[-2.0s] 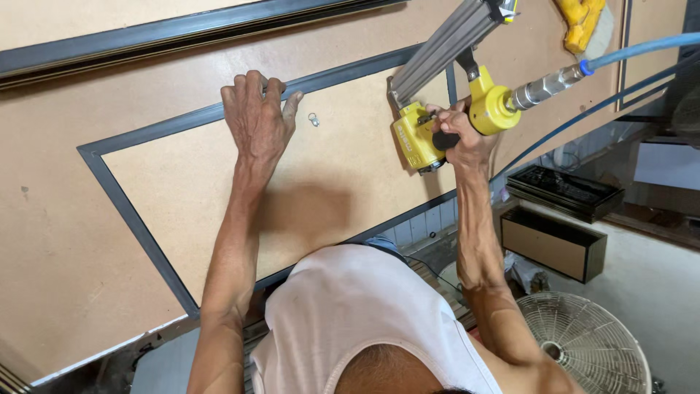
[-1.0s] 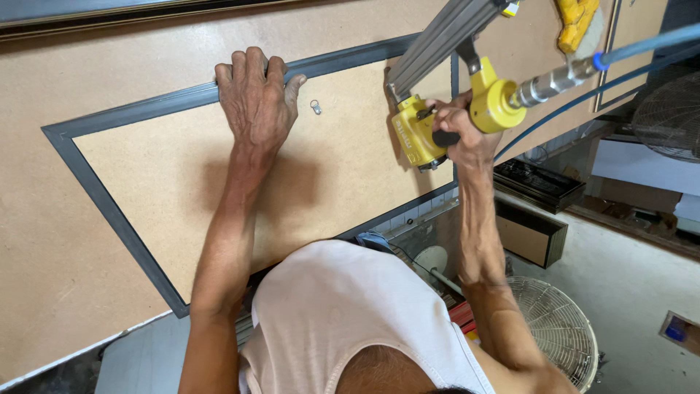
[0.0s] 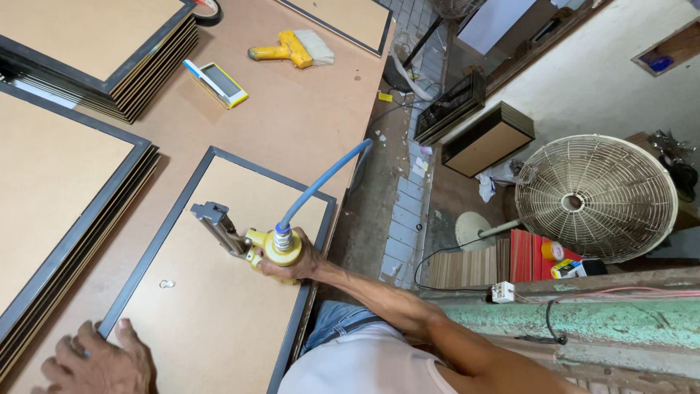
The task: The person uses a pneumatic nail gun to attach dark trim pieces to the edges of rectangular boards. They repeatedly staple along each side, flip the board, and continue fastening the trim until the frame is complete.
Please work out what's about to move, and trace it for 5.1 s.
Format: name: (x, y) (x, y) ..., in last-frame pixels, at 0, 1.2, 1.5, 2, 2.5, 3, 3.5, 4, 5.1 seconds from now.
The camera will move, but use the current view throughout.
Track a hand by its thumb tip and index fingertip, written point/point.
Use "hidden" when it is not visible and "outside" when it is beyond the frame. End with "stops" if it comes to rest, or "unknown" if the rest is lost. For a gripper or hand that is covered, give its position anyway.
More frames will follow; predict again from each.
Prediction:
yellow pneumatic nail gun with blue hose: (258, 245) (270, 237) (254, 232) (204, 281) (202, 276) (203, 285) (82, 392) outside outside
left hand: (121, 326)/(79, 333) (93, 365)/(76, 372) (117, 339)/(95, 351) (153, 317)/(138, 331) (149, 317)/(137, 324) (171, 392)/outside outside outside outside
right hand: (262, 267)/(267, 257) (274, 245)/(275, 240) (265, 229)/(264, 222) (217, 277)/(212, 268) (218, 273)/(210, 263) (226, 279)/(227, 273) (110, 373)/(105, 374) outside (196, 393)/outside

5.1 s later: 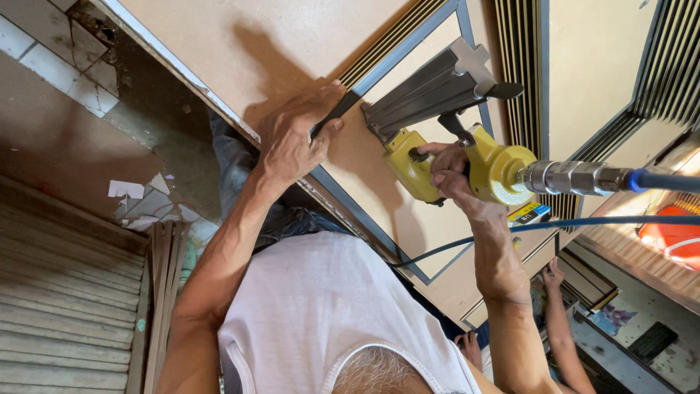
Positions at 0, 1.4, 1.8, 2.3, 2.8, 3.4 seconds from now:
yellow pneumatic nail gun with blue hose: (448, 142) (516, 154) (440, 234) (435, 239) (463, 282) (471, 286)
left hand: (337, 120)/(339, 89) (325, 202)/(356, 141) (330, 206)/(361, 148) (330, 201)/(366, 150) (361, 235)/(382, 188) (376, 248)/(408, 206)
right hand: (438, 172)/(453, 173) (514, 172)/(514, 166) (461, 264)/(462, 252) (442, 265)/(443, 262) (466, 299)/(470, 291) (485, 307)/(488, 302)

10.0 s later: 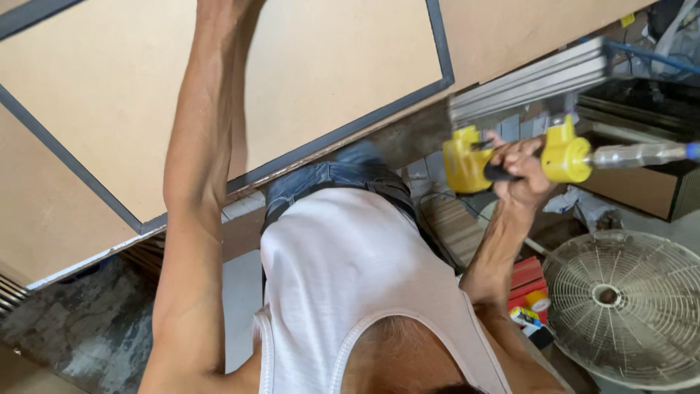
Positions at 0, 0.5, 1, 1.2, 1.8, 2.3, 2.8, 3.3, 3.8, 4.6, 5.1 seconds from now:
yellow pneumatic nail gun with blue hose: (509, 142) (401, 171) (404, 180) (408, 176) (453, 64) (423, 46) (431, 58) (420, 53) (421, 50) (398, 46) (397, 18)
right hand: (516, 161)/(523, 160) (403, 190)/(408, 185) (406, 197)/(411, 190) (410, 197)/(416, 184) (440, 52)/(447, 47) (388, 44)/(392, 41) (397, 59)/(408, 56) (384, 62)/(395, 66) (385, 57)/(393, 58) (372, 57)/(379, 59) (375, 4)/(374, 2)

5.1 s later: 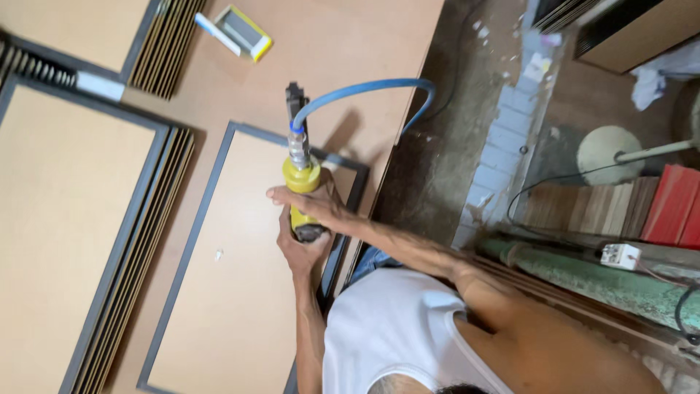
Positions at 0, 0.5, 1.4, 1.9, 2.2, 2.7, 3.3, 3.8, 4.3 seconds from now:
yellow pneumatic nail gun with blue hose: (303, 181) (282, 198) (278, 203) (226, 174) (231, 173) (297, 169) (301, 167) (304, 165) (313, 153)
left hand: (326, 228)/(291, 200) (295, 249)/(274, 228) (295, 243)/(269, 232) (250, 223)/(222, 200) (250, 225)/(229, 202) (208, 254)/(182, 265) (219, 230)/(196, 249) (234, 242)/(212, 265) (222, 241)/(207, 242)
right hand: (275, 197)/(279, 193) (269, 223)/(271, 202) (263, 226)/(269, 202) (211, 201)/(222, 178) (214, 197)/(219, 172) (288, 195)/(287, 184) (288, 185)/(291, 173) (297, 191)/(302, 175) (317, 162)/(324, 158)

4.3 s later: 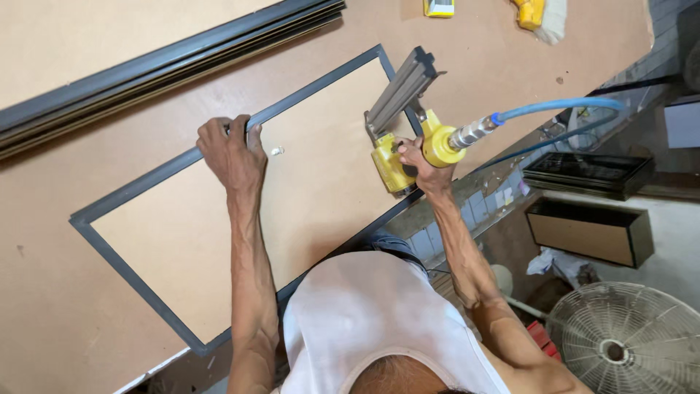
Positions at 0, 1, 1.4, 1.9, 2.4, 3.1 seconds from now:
yellow pneumatic nail gun with blue hose: (410, 137) (391, 106) (388, 114) (330, 150) (269, 166) (295, 175)
left hand: (259, 129)/(247, 119) (286, 126)/(265, 126) (284, 127)/(265, 126) (187, 179)/(167, 174) (209, 168)/(180, 167) (215, 217)/(149, 214)
right hand: (406, 146)/(415, 148) (404, 109)/(403, 94) (405, 119)/(404, 107) (347, 161)/(342, 148) (288, 178)/(285, 158) (314, 189)/(309, 179)

